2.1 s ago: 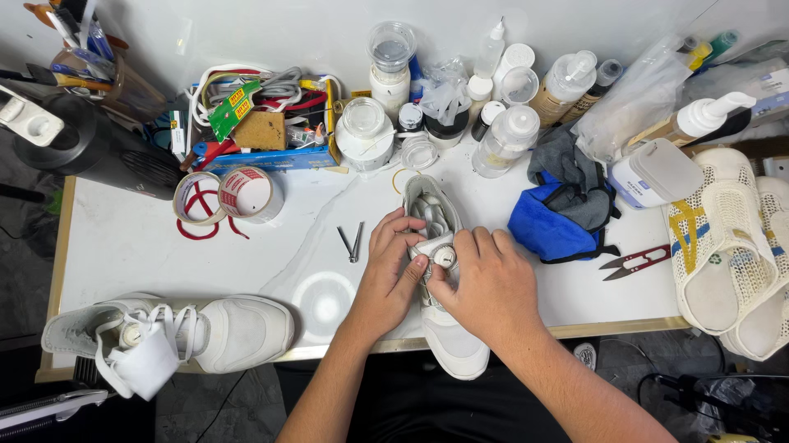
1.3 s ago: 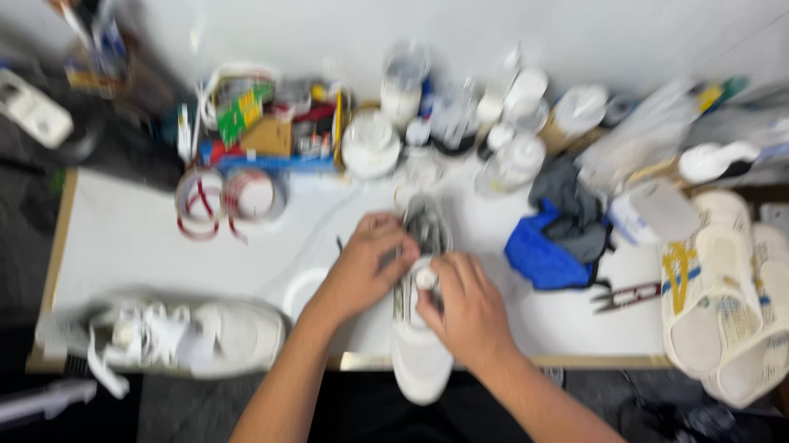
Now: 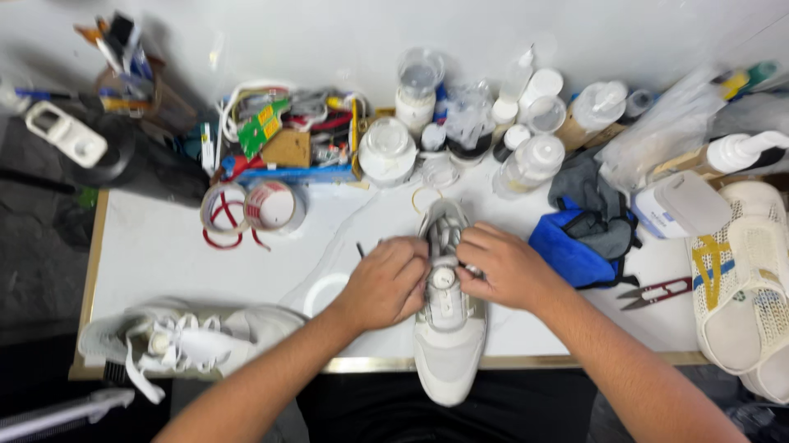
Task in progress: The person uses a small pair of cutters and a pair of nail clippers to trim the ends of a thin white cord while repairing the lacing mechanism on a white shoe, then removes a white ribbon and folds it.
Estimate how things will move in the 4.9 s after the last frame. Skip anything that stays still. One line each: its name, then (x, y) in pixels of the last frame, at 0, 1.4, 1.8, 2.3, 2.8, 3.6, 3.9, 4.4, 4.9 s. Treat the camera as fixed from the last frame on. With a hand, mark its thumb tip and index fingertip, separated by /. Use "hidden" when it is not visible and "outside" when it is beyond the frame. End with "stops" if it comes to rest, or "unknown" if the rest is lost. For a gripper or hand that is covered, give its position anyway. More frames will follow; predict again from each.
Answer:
white sneaker with lacing dial: (448, 304) (443, 300) (437, 284) (435, 286) (433, 283) (437, 285) (440, 287) (439, 285) (431, 285)
left hand: (420, 287)/(420, 272) (432, 282)/(421, 273) (408, 270)/(402, 265) (423, 274)/(419, 259) (404, 259)/(401, 258) (415, 273)/(412, 263) (415, 276)/(415, 269) (419, 284)/(415, 266) (372, 268)/(364, 253)
right hand: (457, 274)/(469, 265) (461, 275)/(467, 276) (468, 266)/(472, 261) (452, 261)/(458, 254) (469, 253)/(469, 255) (460, 259)/(465, 256) (472, 251)/(471, 248) (542, 269)/(564, 246) (574, 256)/(593, 242)

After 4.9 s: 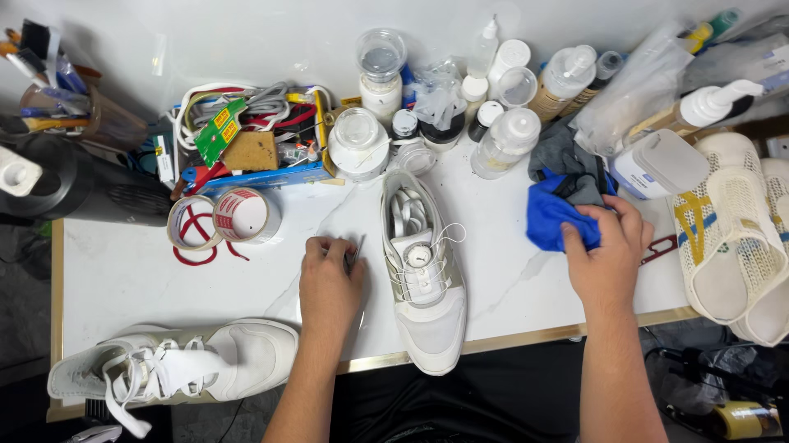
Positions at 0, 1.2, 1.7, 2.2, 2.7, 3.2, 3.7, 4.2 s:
metal nail clippers: (354, 253) (461, 260) (463, 250) (460, 263) (445, 284) (462, 251) stops
left hand: (361, 262)/(351, 248) (429, 280)/(418, 242) (432, 266)/(420, 236) (428, 240)/(431, 230) (423, 245)/(426, 235) (435, 243)/(435, 240) stops
right hand: (564, 230)/(582, 214) (462, 269)/(468, 240) (464, 260)/(466, 232) (462, 271)/(469, 243) (443, 298)/(457, 265) (470, 256)/(469, 238) (471, 250)/(469, 239) (475, 246)/(470, 241)

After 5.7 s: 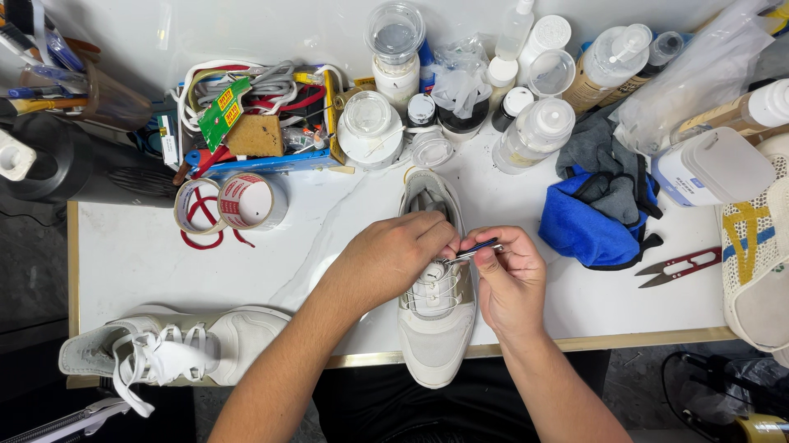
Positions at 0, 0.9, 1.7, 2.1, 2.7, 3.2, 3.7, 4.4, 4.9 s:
right hand: (481, 250)/(483, 238) (482, 249)/(505, 242) (479, 268)/(497, 244) (472, 267)/(494, 239) (478, 261)/(488, 244) (480, 246)/(486, 237) (481, 253)/(490, 235) (474, 261)/(489, 240) (470, 267)/(489, 241)

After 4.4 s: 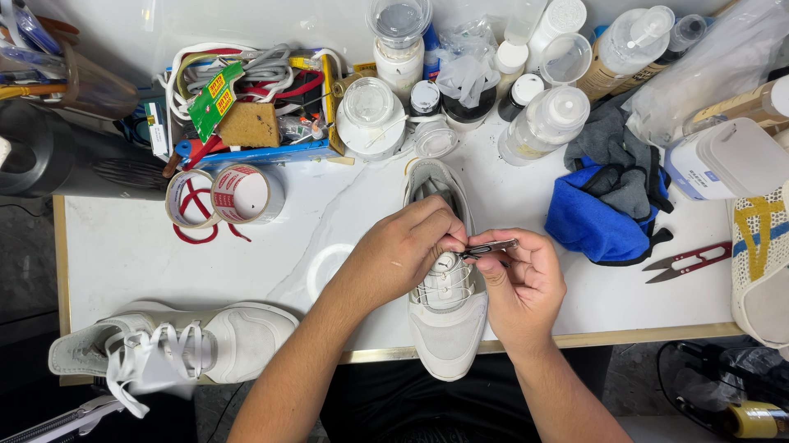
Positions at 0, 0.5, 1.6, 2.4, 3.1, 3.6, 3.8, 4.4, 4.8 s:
metal nail clippers: (488, 249) (487, 250) (489, 250) (471, 270) (475, 256) (477, 258) (478, 254) (455, 272) (463, 270)
left hand: (458, 245)/(455, 237) (457, 248)/(455, 238) (460, 248)/(456, 238) (456, 244)/(450, 236) (442, 266)/(432, 260) (446, 274)/(432, 266) (446, 276)/(434, 269) (433, 274)/(427, 267) (437, 275)/(433, 268)
right hand: (481, 257)/(497, 235) (477, 263)/(497, 236) (482, 257)/(498, 236) (455, 271)/(477, 266) (470, 260)/(482, 250) (480, 266)/(497, 247) (489, 254)/(496, 238) (438, 277)/(459, 251) (445, 278)/(462, 254)

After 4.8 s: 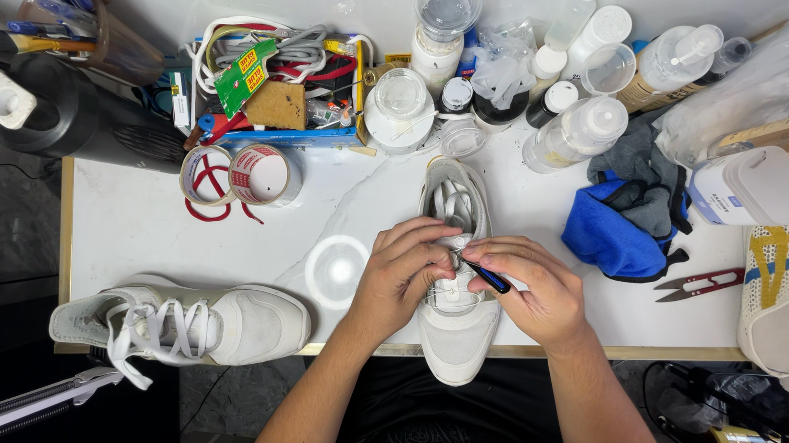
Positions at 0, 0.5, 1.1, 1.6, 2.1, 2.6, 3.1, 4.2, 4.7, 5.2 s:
metal nail clippers: (485, 273) (487, 278) (499, 247) (499, 243) (503, 247) (498, 245) (490, 261) (501, 242) stops
left hand: (455, 275)/(450, 268) (459, 274)/(454, 268) (471, 273)/(453, 241) (474, 273)/(457, 233) (481, 276)/(455, 228) (488, 274)/(463, 246) (485, 270)/(456, 252) (473, 249)/(474, 243) stops
right hand: (464, 279)/(486, 256) (468, 281)/(487, 264) (512, 237)/(515, 234) (503, 242)/(515, 230) (506, 254)/(516, 237) (526, 230)/(514, 229) (489, 277)/(515, 271) (517, 243)/(512, 226) (498, 258)/(518, 234) (491, 258)/(515, 234)

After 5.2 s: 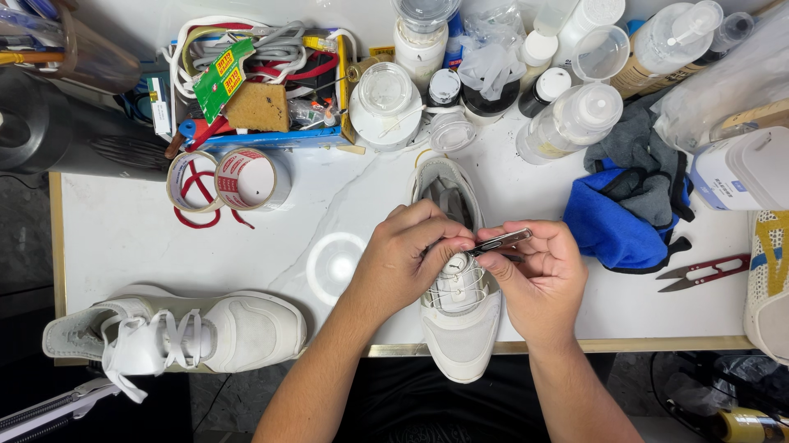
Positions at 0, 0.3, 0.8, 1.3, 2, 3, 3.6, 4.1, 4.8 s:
metal nail clippers: (499, 242) (499, 241) (498, 242) (496, 245) (496, 240) (497, 241) (489, 275) (505, 248) (557, 246)
left hand: (469, 246)/(468, 238) (469, 244)/(465, 238) (469, 244)/(465, 238) (468, 243)/(463, 238) (467, 242)/(462, 239) (468, 243)/(461, 238) (459, 245)/(455, 240) (475, 278)/(446, 267) (469, 248)/(463, 237)
right hand: (486, 255)/(510, 230) (487, 252)/(510, 227) (487, 250)/(508, 229) (494, 246)/(506, 233) (483, 252)/(503, 225) (483, 252)/(506, 228) (466, 273)/(492, 259) (519, 244)/(525, 235) (523, 252)/(560, 220)

